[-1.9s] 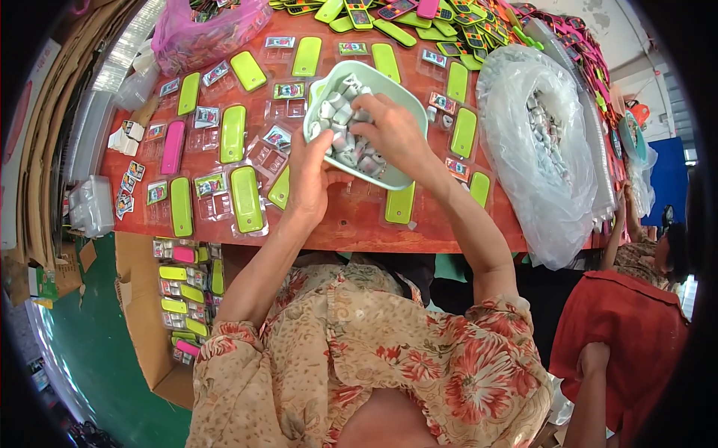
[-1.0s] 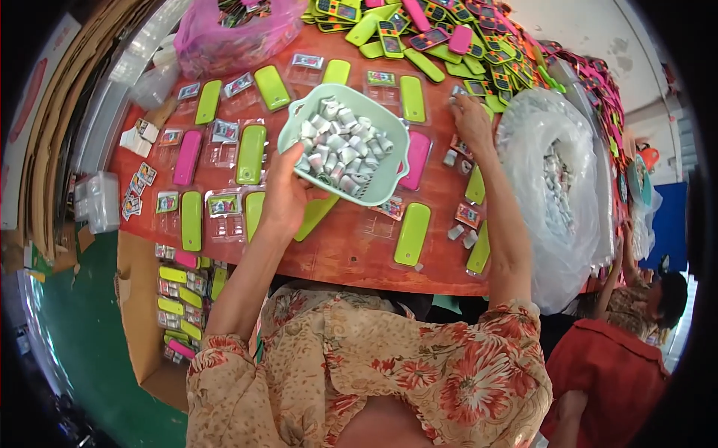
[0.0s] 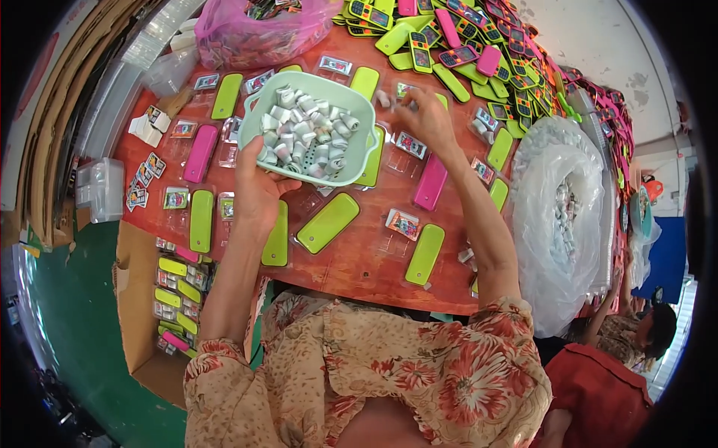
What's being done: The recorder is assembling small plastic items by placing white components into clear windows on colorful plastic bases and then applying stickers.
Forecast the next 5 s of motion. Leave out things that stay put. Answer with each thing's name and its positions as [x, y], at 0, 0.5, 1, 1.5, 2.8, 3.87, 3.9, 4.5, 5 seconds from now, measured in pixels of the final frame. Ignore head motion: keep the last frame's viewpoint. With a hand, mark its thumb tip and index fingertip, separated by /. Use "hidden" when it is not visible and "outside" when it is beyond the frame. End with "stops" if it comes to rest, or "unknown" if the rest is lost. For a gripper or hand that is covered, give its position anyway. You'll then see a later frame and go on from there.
mint green plastic basket: [309, 128] [295, 126] [286, 126] [263, 125] [245, 129] [243, 139] [245, 139] [209, 151] [239, 164]
left hand: [259, 138]/[274, 132] [244, 140]/[261, 130] [232, 142]/[252, 129] [211, 147]/[229, 129] [208, 152]/[222, 136] [209, 162]/[212, 147] [210, 162]/[214, 146] [173, 182]/[181, 162] [209, 191]/[208, 174]
right hand: [400, 110]/[409, 103] [412, 115]/[418, 107] [423, 113]/[423, 100] [386, 111]/[388, 102] [286, 92]/[281, 82] [262, 163]/[254, 152] [264, 166]/[255, 154] [333, 140]/[335, 125] [306, 170]/[299, 149]

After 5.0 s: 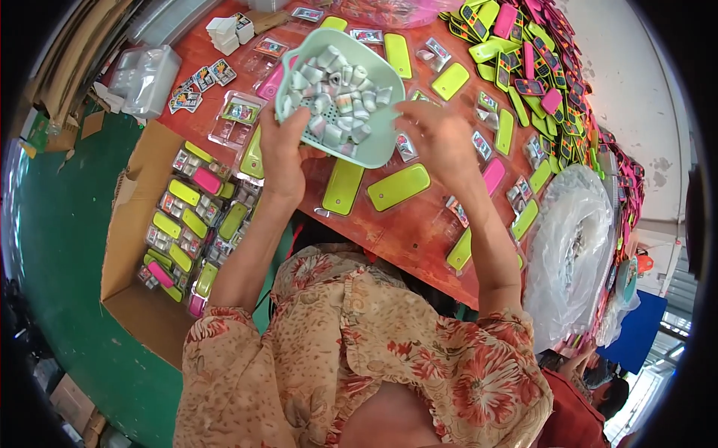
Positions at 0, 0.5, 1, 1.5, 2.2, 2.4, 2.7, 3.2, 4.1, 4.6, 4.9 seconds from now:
mint green plastic basket: [340, 97] [356, 96] [349, 89] [335, 93] [332, 91] [340, 97] [366, 93] [424, 118] [428, 139] [398, 117] [384, 120]
left hand: [302, 110]/[294, 95] [321, 99]/[310, 85] [310, 91]/[312, 85] [290, 105]/[291, 87] [294, 100]/[289, 89] [301, 109]/[291, 93] [325, 93]/[320, 81] [397, 106]/[381, 95] [387, 129]/[392, 115] [343, 110]/[365, 98] [330, 115]/[347, 101]
right hand: [399, 129]/[399, 109] [345, 139]/[340, 123] [395, 106]/[387, 97] [417, 121]/[421, 112] [404, 149]/[404, 148] [408, 138]/[413, 127] [365, 138]/[370, 118] [414, 153]/[412, 139] [390, 170]/[392, 150] [443, 213]/[445, 207] [445, 222]/[449, 212]

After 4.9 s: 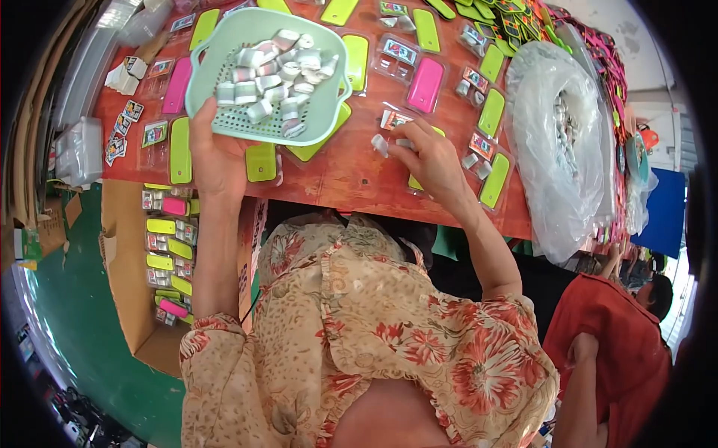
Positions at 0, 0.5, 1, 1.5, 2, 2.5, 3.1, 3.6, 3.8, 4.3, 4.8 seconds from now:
mint green plastic basket: [268, 77] [295, 82] [207, 89] [149, 107] [122, 142] [144, 129] [104, 162] [116, 158] [110, 170] [108, 208] [111, 192]
small white paper roll: hidden hidden hidden [190, 72] [213, 155] stops
small white paper roll: hidden hidden hidden [220, 59] hidden hidden [234, 150] stops
left hand: [209, 101]/[228, 79] [247, 104]/[245, 85] [169, 116]/[169, 103] [113, 137]/[125, 121] [100, 186]/[106, 163] [131, 161]/[125, 153] [87, 199]/[98, 185] [105, 193]/[107, 188] [97, 210]/[100, 200] [97, 251]/[105, 235] [101, 234]/[105, 223]
right hand: [392, 149]/[394, 136] [304, 125]/[293, 117] [215, 110]/[207, 94] [208, 79]/[214, 69] [243, 155]/[234, 134] [188, 151]/[188, 130] [127, 136]/[115, 135] [160, 167]/[160, 154] [148, 173]/[147, 166] [173, 151]/[167, 146] [164, 133]/[149, 137]

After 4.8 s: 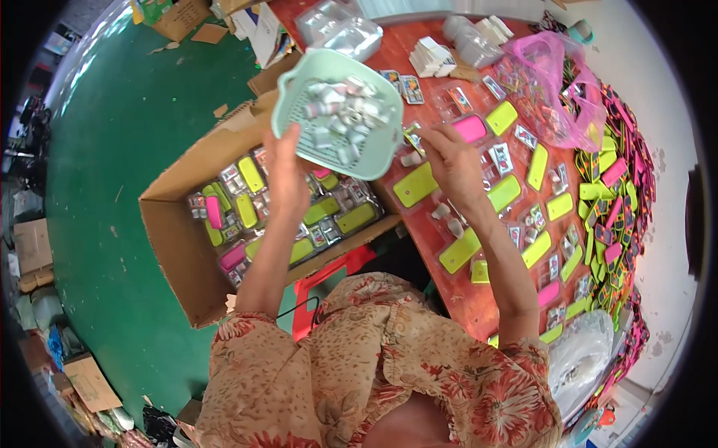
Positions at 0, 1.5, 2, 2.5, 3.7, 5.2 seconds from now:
mint green plastic basket: [338, 113] [360, 124] [394, 126] [386, 125] [422, 142] [446, 155]
left hand: [291, 125]/[290, 114] [309, 133]/[313, 119] [349, 128]/[349, 112] [338, 132]/[340, 117] [371, 136]/[375, 124] [403, 139]/[408, 127]
right hand: [429, 151]/[418, 136] [450, 117]/[454, 104] [423, 135]/[416, 119] [489, 99]/[488, 84] [514, 142]/[518, 125] [433, 212]/[429, 197]

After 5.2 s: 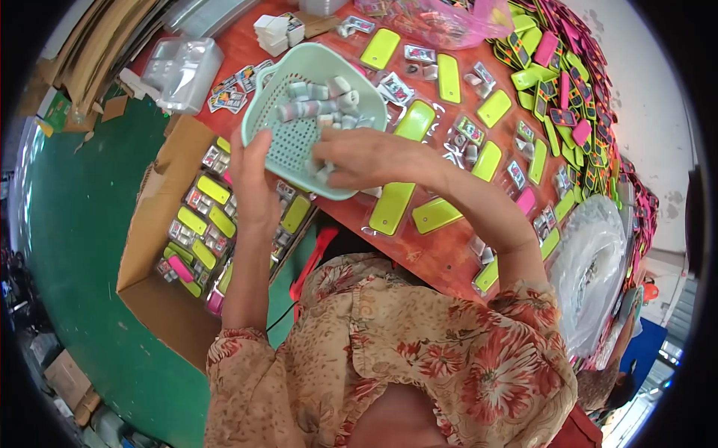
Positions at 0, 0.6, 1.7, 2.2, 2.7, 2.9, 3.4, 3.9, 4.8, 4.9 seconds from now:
mint green plastic basket: [314, 119] [261, 120] [380, 112] [610, 283] [589, 299] stops
left hand: [258, 131]/[267, 114] [202, 148]/[216, 128] [314, 98]/[339, 91] [490, 225]/[496, 202] [502, 279]/[512, 275] [501, 271]/[510, 267] [502, 271]/[505, 267] [495, 265]/[504, 260] [464, 248]/[475, 238] [463, 250]/[473, 239]
right hand: [338, 179]/[328, 166] [383, 96]/[379, 88] [416, 207]/[423, 176] [591, 298]/[592, 296] [512, 285]/[521, 280] [513, 281]/[520, 279] [519, 276]/[523, 272] [509, 267]/[511, 266] [477, 259]/[482, 252] [474, 258]/[477, 255]

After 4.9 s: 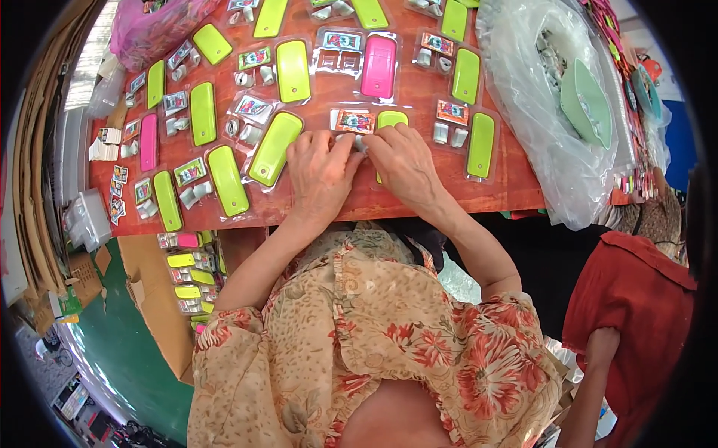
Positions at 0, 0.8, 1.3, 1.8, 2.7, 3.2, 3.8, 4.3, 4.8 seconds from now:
left hand: [358, 158]/[354, 140] [344, 150]/[342, 145] [338, 162]/[333, 152] [341, 164]/[336, 148] [337, 137]/[334, 125] [372, 94]/[373, 85] [332, 91]/[332, 76] [330, 93]/[330, 78] [317, 93]/[315, 80]
right hand: [377, 156]/[376, 151] [377, 157]/[374, 149] [378, 163]/[374, 154] [371, 132]/[365, 127] [449, 68]/[450, 62] [429, 60]/[427, 54] [432, 60]/[437, 64] [581, 102]/[582, 99] [582, 104]/[579, 98]

